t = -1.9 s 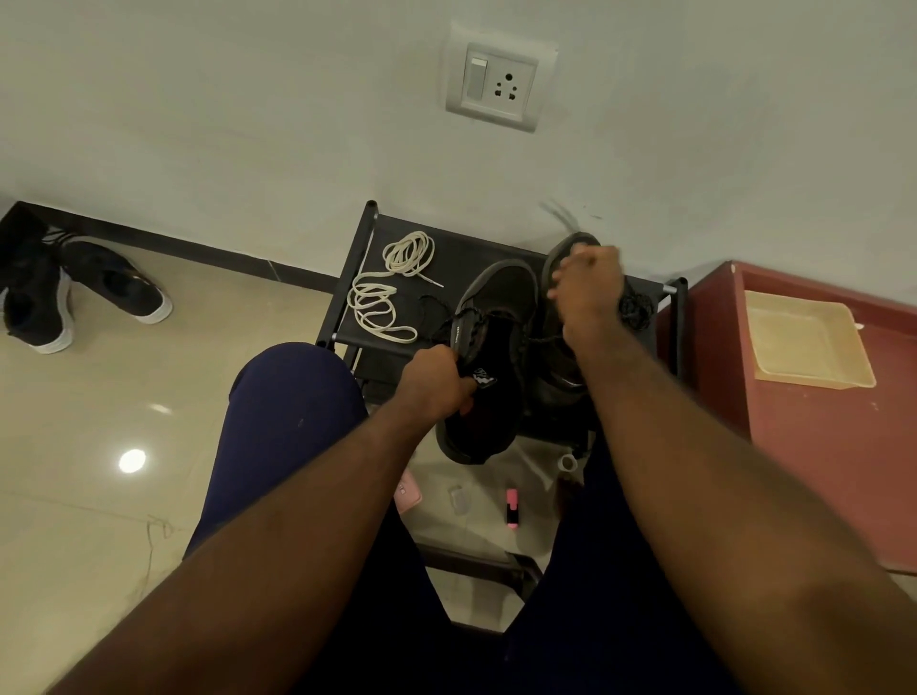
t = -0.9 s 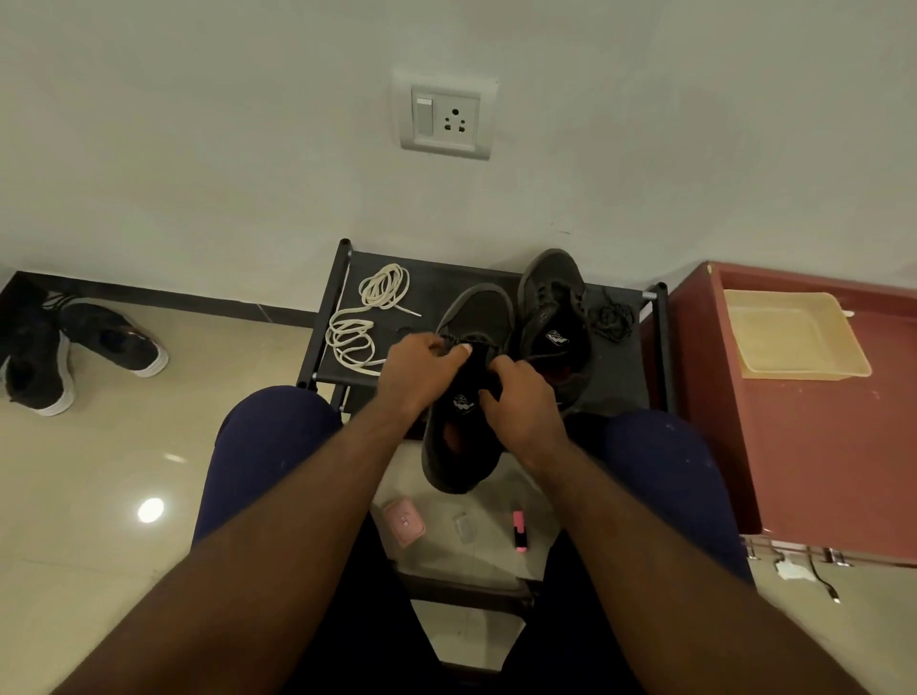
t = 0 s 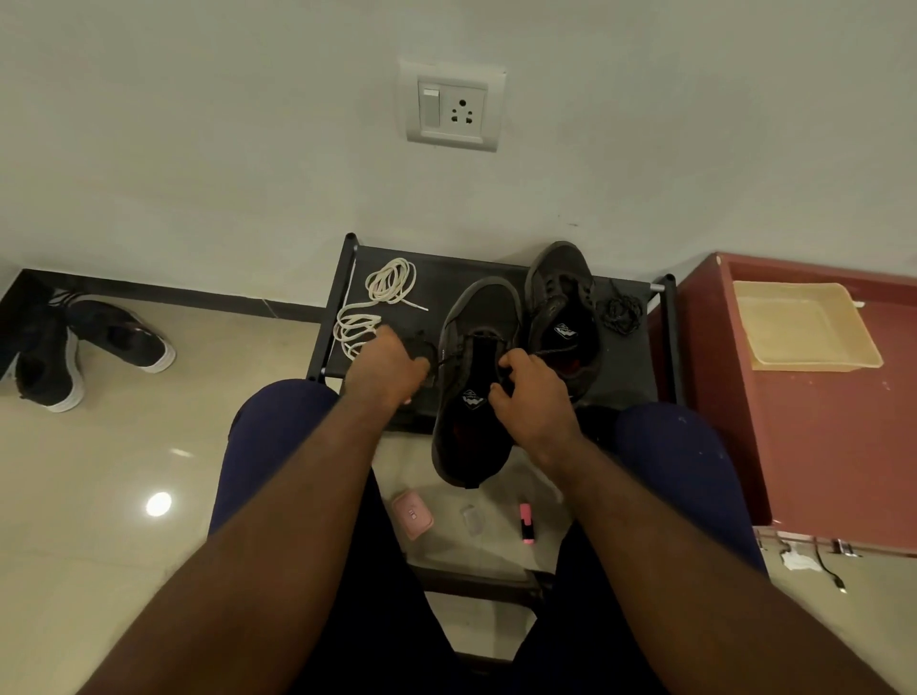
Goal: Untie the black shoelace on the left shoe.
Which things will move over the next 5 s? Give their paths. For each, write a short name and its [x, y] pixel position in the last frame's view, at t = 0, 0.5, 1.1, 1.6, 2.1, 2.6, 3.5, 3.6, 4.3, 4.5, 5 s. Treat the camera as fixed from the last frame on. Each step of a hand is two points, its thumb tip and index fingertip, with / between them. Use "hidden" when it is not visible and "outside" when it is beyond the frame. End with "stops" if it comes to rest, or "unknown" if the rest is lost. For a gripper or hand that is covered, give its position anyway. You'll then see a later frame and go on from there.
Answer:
black shoelace: [423, 358] [482, 354] [495, 318] [459, 331] [516, 287] [507, 295] [471, 316] [466, 321] [527, 287] [536, 280] [488, 305]
left hand: [425, 362]/[403, 352] [465, 380]/[442, 379] [458, 403]/[441, 385] [457, 394]/[443, 385] [458, 394]/[443, 381] [460, 395]/[443, 384] [460, 385]/[446, 382] [461, 380]/[447, 382] [454, 389]/[441, 388] [452, 383]/[439, 384] [452, 389]/[445, 389]
right hand: [492, 386]/[501, 369] [485, 362]/[498, 363] [503, 294]/[507, 302] [469, 326]/[460, 321] [529, 293]/[514, 270] [522, 285]/[508, 282] [485, 320]/[462, 293] [478, 334]/[458, 318] [542, 270]/[526, 279] [543, 294]/[540, 279] [500, 305]/[498, 300]

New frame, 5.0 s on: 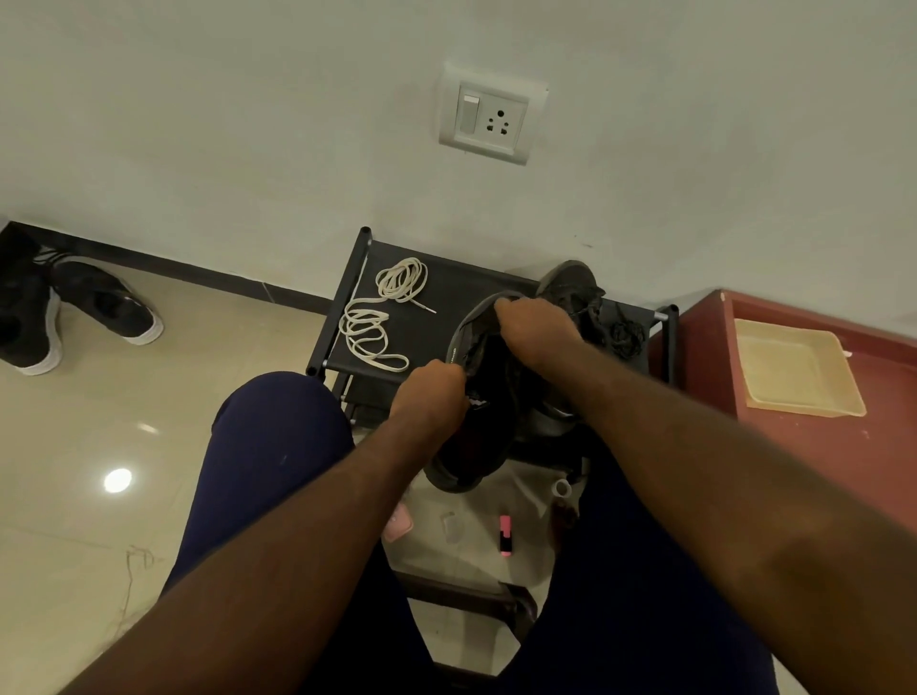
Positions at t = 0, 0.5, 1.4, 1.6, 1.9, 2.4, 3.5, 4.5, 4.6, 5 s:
black sneaker: [479, 393] [475, 392] [505, 433] [505, 433] [505, 433] [505, 433] [494, 394] [485, 376] [483, 376] [492, 382]
black shoelace: [502, 315] [604, 310] [646, 290] [675, 263] [618, 309] [646, 293] [541, 273] [583, 222] [601, 207] [607, 288]
left hand: [459, 395]/[451, 394] [455, 358]/[444, 367] [610, 328]/[631, 337] [628, 311]/[620, 321] [647, 279]/[625, 283] [595, 336]/[604, 328] [533, 299]/[532, 306] [516, 343]/[515, 321] [510, 338]/[511, 318] [555, 313]/[531, 263]
right hand: [514, 316]/[511, 312] [632, 293]/[602, 317] [682, 243]/[652, 252] [665, 243]/[641, 262] [648, 295]/[622, 350] [641, 290]/[638, 325] [544, 281]/[547, 289] [596, 242]/[591, 241] [631, 221]/[622, 222] [580, 268]/[598, 290]

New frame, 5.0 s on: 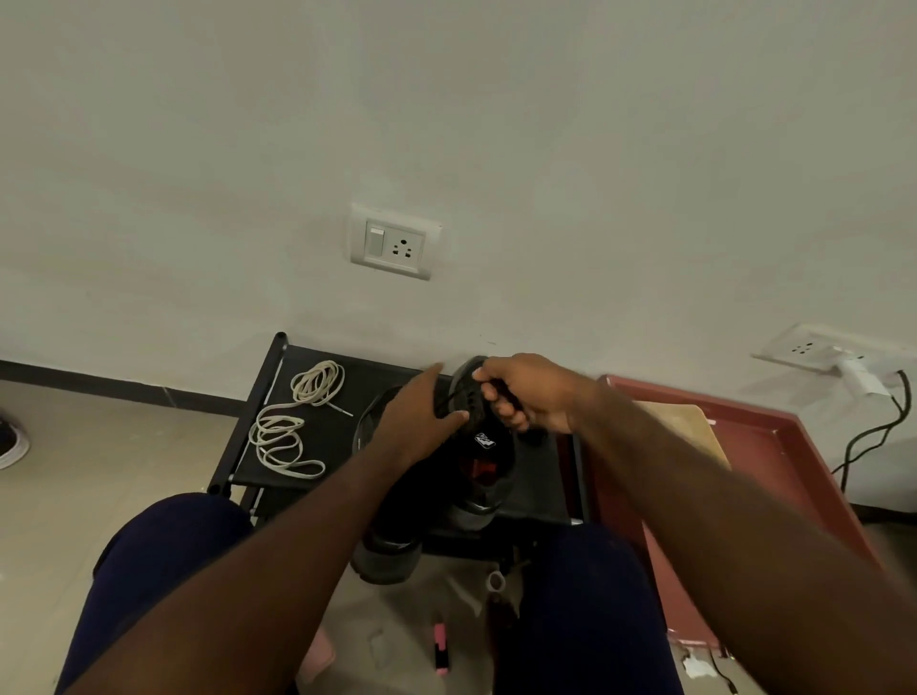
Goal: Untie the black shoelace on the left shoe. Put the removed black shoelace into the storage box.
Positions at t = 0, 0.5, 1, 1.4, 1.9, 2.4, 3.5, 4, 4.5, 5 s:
black sneaker: [403, 490] [397, 504] [400, 505] [395, 501] [400, 499] [403, 498] [399, 475] [390, 473] [390, 461] [390, 461]
black shoelace: [502, 391] [457, 374] [476, 445] [432, 408] [504, 374] [538, 363] [466, 407] [527, 395] [567, 447] [573, 461]
left hand: [463, 412]/[439, 366] [432, 420]/[428, 428] [428, 433]/[422, 434] [431, 461]/[425, 419] [433, 453]/[419, 422] [441, 448]/[401, 438] [447, 422]/[456, 423] [421, 429]/[415, 379] [553, 419]/[567, 462] [565, 454]/[575, 475]
right hand: [478, 374]/[493, 395] [454, 389]/[462, 394] [437, 442]/[459, 465] [427, 406]/[438, 412] [520, 372]/[516, 375] [533, 341]/[531, 352] [481, 417]/[482, 416] [521, 377]/[521, 413] [566, 417]/[565, 458] [577, 441]/[576, 475]

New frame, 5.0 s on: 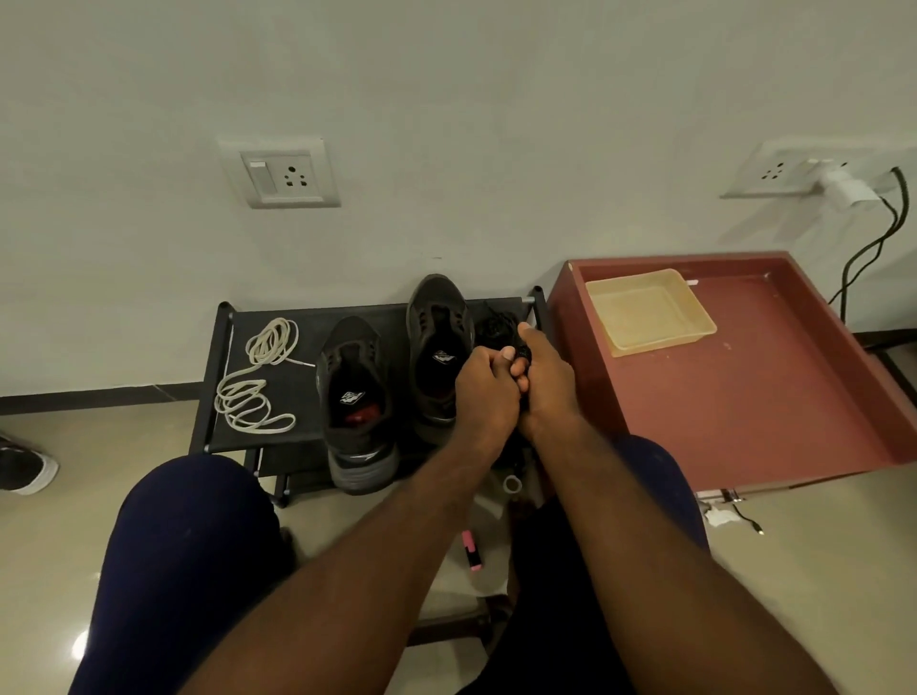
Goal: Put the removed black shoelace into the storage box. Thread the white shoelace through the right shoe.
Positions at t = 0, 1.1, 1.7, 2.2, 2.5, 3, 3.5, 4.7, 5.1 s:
black shoelace: [513, 353] [496, 354] [490, 343] [485, 344] [507, 333] [585, 305] [618, 306] [603, 301] [606, 302]
black shoelace: [497, 324] [497, 324] [498, 326] [502, 322] [550, 305] [611, 308] [615, 323] [606, 310] [609, 311]
left hand: [504, 348]/[518, 366] [486, 343]/[494, 357] [477, 333]/[482, 340] [472, 332]/[478, 339] [497, 316]/[504, 330] [582, 290]/[580, 304] [617, 279]/[607, 291] [564, 295]/[557, 307] [501, 315]/[497, 327]
right hand: [516, 333]/[516, 365] [522, 321]/[513, 341] [491, 323]/[511, 319] [487, 329]/[497, 329] [543, 296]/[549, 292] [613, 298]/[629, 300] [640, 288]/[631, 290] [624, 312]/[614, 298] [516, 310]/[509, 300]

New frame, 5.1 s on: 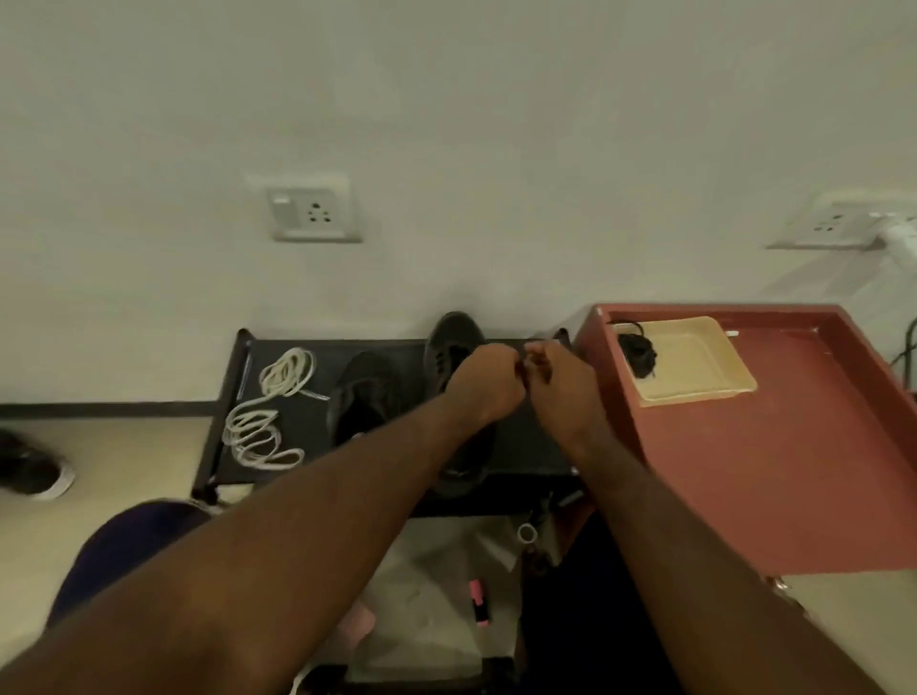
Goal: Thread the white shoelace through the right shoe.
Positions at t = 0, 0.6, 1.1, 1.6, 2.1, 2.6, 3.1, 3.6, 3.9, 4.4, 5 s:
black sneaker: [364, 408] [365, 447] [364, 446] [395, 411] [382, 415] [359, 408] stops
black sneaker: [456, 394] [448, 405] [451, 405] [472, 408] [454, 403] [439, 404] [437, 404] [430, 410] [432, 398] stops
white shoelace: [258, 437] [258, 437] [258, 437] [258, 437] [258, 437] [258, 437] [294, 467] [350, 387] [435, 429] [454, 407] [452, 406]
left hand: [516, 367]/[512, 379] [338, 461]/[320, 464] [324, 463]/[318, 482] [360, 424]/[357, 433] [346, 427]/[346, 437] [284, 416]/[275, 425] [290, 485]/[282, 465] [333, 380]/[337, 374] [408, 427]/[420, 420] [397, 387]/[411, 381] [426, 361]/[437, 352]
right hand: [533, 363]/[526, 350] [441, 434]/[485, 421] [479, 453]/[484, 437] [496, 448]/[504, 431] [480, 445]/[478, 417] [446, 439]/[466, 418] [443, 443]/[466, 418] [431, 438]/[449, 425] [487, 397]/[441, 418] [548, 344]/[536, 346] [508, 328]/[503, 335]

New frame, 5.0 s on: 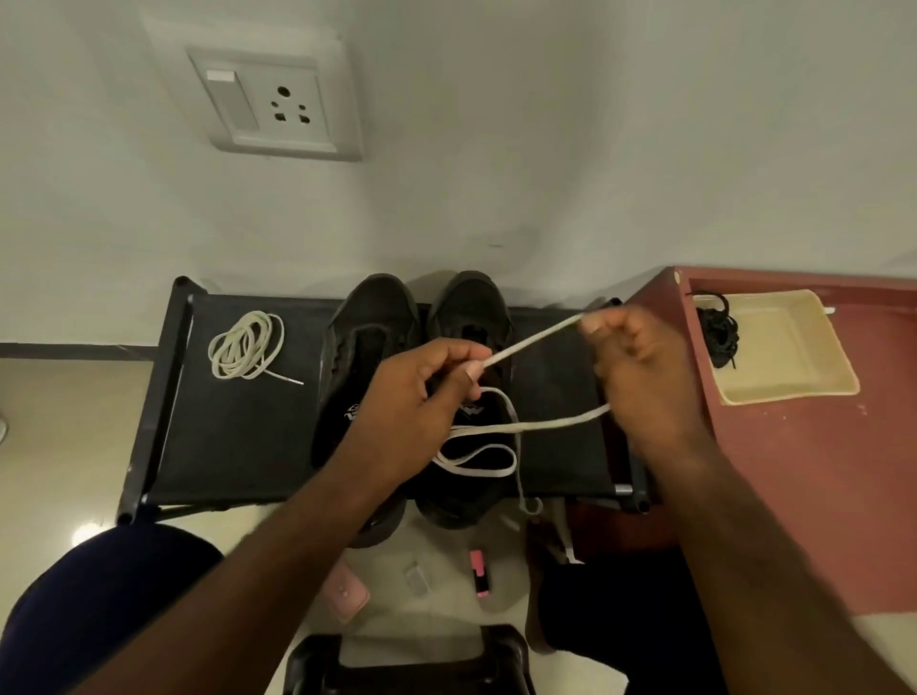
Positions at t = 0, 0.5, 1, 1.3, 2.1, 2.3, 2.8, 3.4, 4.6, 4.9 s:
white shoelace: [502, 423] [486, 451] [522, 439] [521, 427] [526, 440] [527, 436] [518, 443] [503, 441] [511, 443] [513, 444]
left hand: [472, 362]/[489, 350] [481, 378]/[488, 380] [467, 368]/[472, 334] [499, 367]/[510, 369] [485, 320]/[490, 317] [480, 337]/[480, 309] [463, 317]/[469, 323] [465, 315]/[465, 320] [464, 345]/[468, 337] [461, 351]/[464, 353]
right hand: [590, 314]/[581, 324] [471, 407]/[465, 360] [551, 336]/[543, 343] [553, 333]/[542, 342] [518, 320]/[510, 325] [535, 309]/[536, 324] [505, 319]/[502, 328] [490, 325]/[486, 330] [491, 328]/[485, 333] [488, 340]/[479, 348]

